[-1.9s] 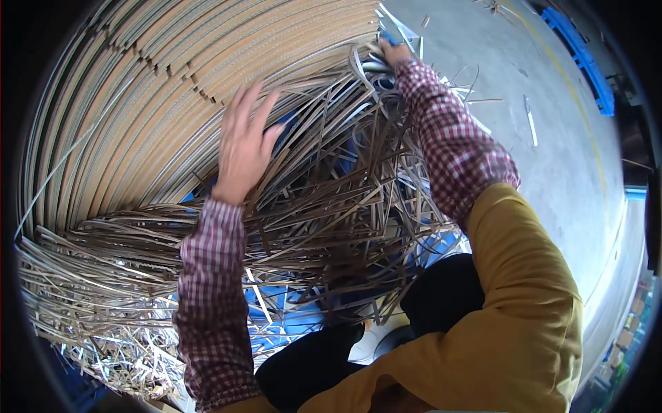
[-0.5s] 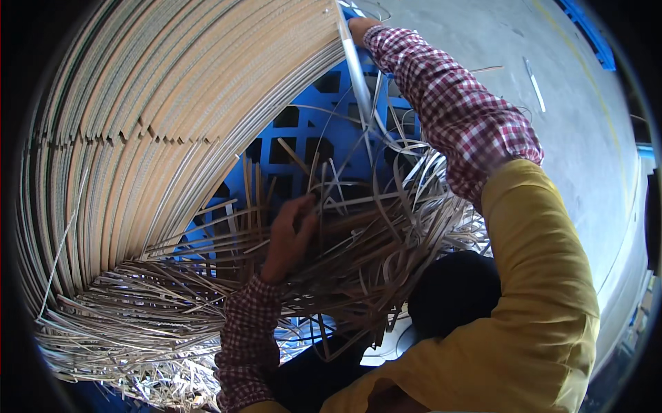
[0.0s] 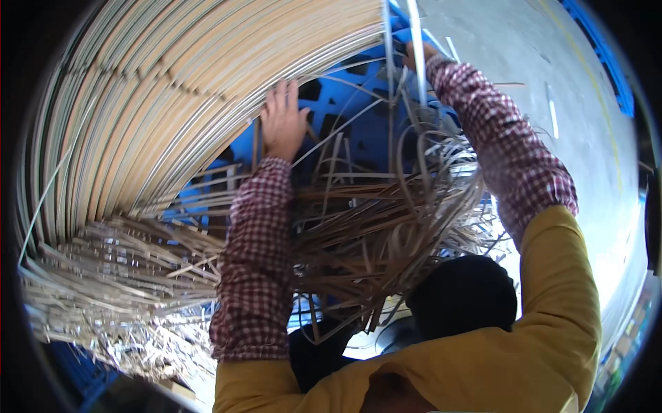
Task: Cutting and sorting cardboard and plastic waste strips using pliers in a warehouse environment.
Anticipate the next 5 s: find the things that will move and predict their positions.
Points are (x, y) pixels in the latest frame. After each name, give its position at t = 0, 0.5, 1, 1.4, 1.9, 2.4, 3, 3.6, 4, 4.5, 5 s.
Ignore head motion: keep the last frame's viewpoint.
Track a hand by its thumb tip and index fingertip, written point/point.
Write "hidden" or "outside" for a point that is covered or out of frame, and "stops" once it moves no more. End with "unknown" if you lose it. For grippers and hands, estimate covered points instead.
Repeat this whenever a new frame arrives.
green-handled pliers: (404, 43) (295, 111) (302, 199) (269, 110) (265, 114) (281, 126) (281, 126) (290, 157) (286, 161) (277, 120) (302, 176)
tangled bundle of thin cardboard strips: (372, 227) (348, 247) (329, 257) (336, 247) (333, 247) (336, 250) (337, 251) (341, 249) (333, 254) (338, 252) (344, 245)
left hand: (307, 106)/(295, 81) (278, 225)/(279, 217) (239, 210)/(223, 193) (251, 198)/(245, 186) (250, 196)/(242, 186) (249, 194)/(240, 180) (251, 193)/(244, 180) (263, 195)/(257, 183) (251, 190)/(241, 174) (267, 204)/(265, 202) (269, 171)/(260, 154)
right hand: (400, 60)/(405, 56) (300, 130)/(316, 129) (302, 173)/(321, 170) (264, 120)/(284, 129) (262, 126)/(283, 134) (276, 138)/(295, 141) (276, 137)/(292, 143) (292, 165)/(308, 172) (290, 174)/(310, 176) (273, 129)/(293, 136) (313, 186)/(322, 184)

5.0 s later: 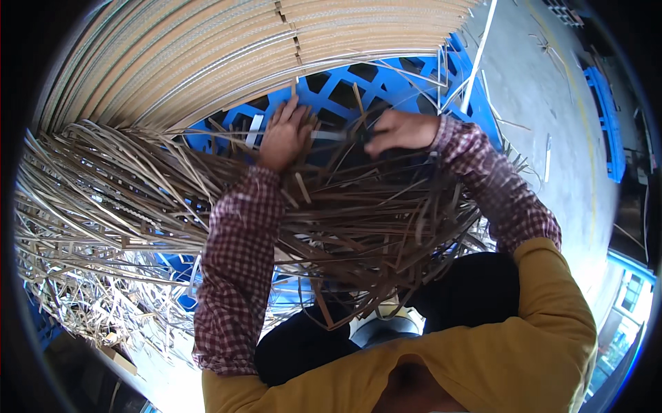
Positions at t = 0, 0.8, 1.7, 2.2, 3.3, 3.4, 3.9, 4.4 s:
green-handled pliers: (357, 137) (345, 149) (335, 74) (352, 135) (383, 127) (394, 131) (364, 91) (343, 119)
left hand: (308, 126)/(306, 106) (304, 125)/(306, 116) (311, 129)/(312, 119) (306, 118)/(302, 105) (309, 130)/(300, 126) (310, 124)/(300, 118) (307, 132)/(298, 123) (300, 130)/(292, 114)
right hand: (368, 149)/(370, 153) (347, 159)/(363, 171) (330, 81)/(339, 97) (355, 150)/(368, 162) (392, 138)/(414, 143) (400, 136)/(415, 152) (367, 94)/(386, 114) (346, 129)/(368, 141)

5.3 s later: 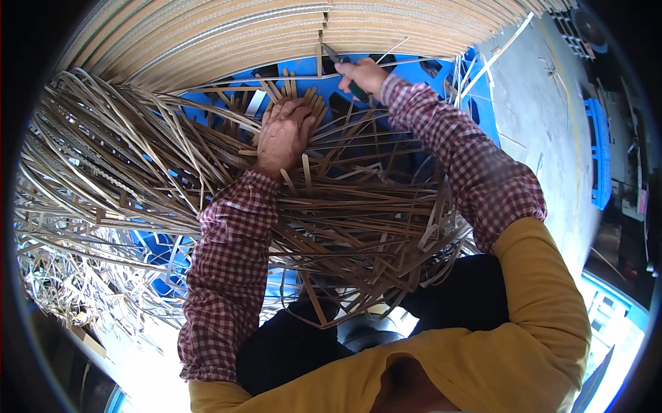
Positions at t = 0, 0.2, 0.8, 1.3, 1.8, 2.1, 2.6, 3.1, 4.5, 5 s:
green-handled pliers: (342, 62) (347, 114) (347, 73) (371, 132) (355, 56) (349, 50) (345, 50) (326, 61) (346, 153) (385, 145)
left hand: (310, 121)/(307, 110) (307, 108)/(304, 90) (316, 126)/(309, 125) (304, 126)/(300, 117) (301, 132)/(299, 126) (300, 131)/(297, 122) (295, 119)/(291, 102) (294, 99)/(292, 79) (302, 113)/(299, 91) (276, 120)/(276, 115)
right hand: (337, 68)/(344, 90) (347, 124)/(365, 140) (341, 77)/(355, 93) (375, 140)/(390, 152) (352, 54)/(358, 80) (338, 56)/(343, 74) (333, 59)/(341, 78) (314, 82)/(330, 89) (348, 151)/(357, 165) (397, 145)/(403, 150)

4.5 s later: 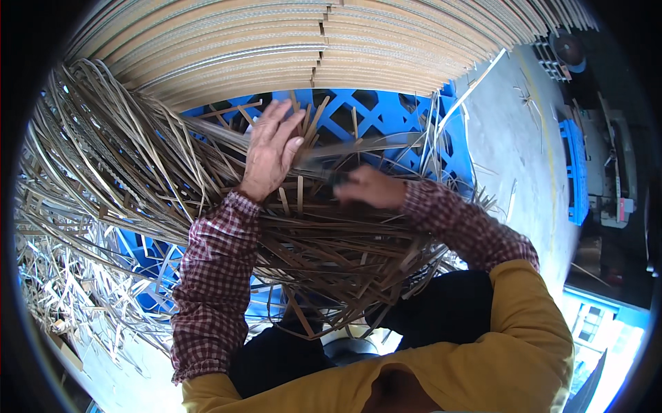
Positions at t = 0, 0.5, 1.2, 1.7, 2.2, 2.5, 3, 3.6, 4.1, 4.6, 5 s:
green-handled pliers: (333, 178) (370, 171) (342, 147) (343, 174) (342, 111) (350, 141) (335, 184) (339, 74) (321, 116) (329, 69) (304, 221)
left hand: (297, 139)/(295, 118) (270, 144)/(270, 140) (279, 131)/(277, 113) (297, 135)/(296, 111) (281, 133)/(276, 111) (280, 141)/(278, 134) (293, 129)/(292, 109) (285, 143)/(281, 129) (273, 132)/(272, 121) (277, 137)/(276, 124) (294, 118)/(293, 95)
right hand: (335, 176)/(343, 189) (380, 171)/(385, 176) (345, 158)/(354, 167) (347, 181)/(358, 189) (337, 128)/(344, 144) (345, 152)/(350, 163) (339, 182)/(347, 192) (337, 72)/(329, 95) (316, 114)/(311, 129) (316, 82)/(309, 97) (312, 225)/(322, 231)

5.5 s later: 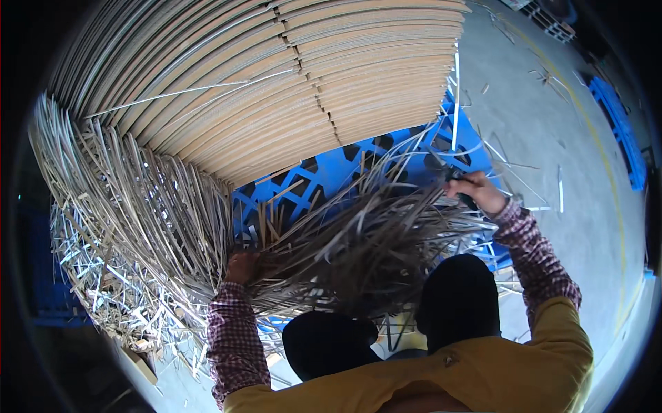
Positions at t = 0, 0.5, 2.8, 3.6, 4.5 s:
green-handled pliers: (453, 174) (329, 153) hidden hidden hidden
tangled bundle of thin cardboard strips: (362, 243) (110, 261) stops
left hand: (259, 258)/(254, 258) (289, 179)/(285, 173) unknown
right hand: (447, 183)/(444, 191) (334, 161)/(343, 167) unknown

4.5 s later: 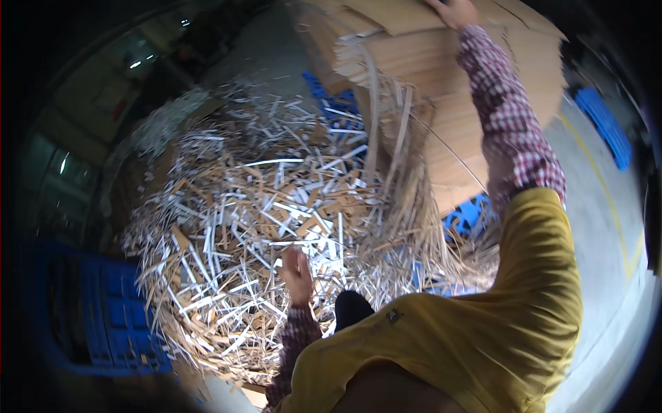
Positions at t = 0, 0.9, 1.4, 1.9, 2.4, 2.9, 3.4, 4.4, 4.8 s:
green-handled pliers: hidden outside (484, 4) (535, 158) (432, 213) (410, 287) (413, 282) (400, 287) (387, 306)
small bunch of long cardboard strips: (391, 124) (406, 112) (422, 122) (261, 185) hidden hidden hidden hidden hidden
left hand: (302, 256)/(293, 245) (407, 133)/(414, 120) (435, 129)/(436, 120) (232, 188)/(238, 181) (349, 45)/(375, 58) (290, 71)/(309, 63) (374, 62)/(385, 46) (351, 101)/(368, 83) (368, 157)/(395, 136)
right hand: outside (459, 3)/(470, 2) (472, 6)/outside (523, 157)/(529, 161) (420, 214)/(425, 214) (407, 282)/(401, 285) (408, 280)/(402, 284) (395, 282)/(389, 288) (382, 301)/(377, 306)

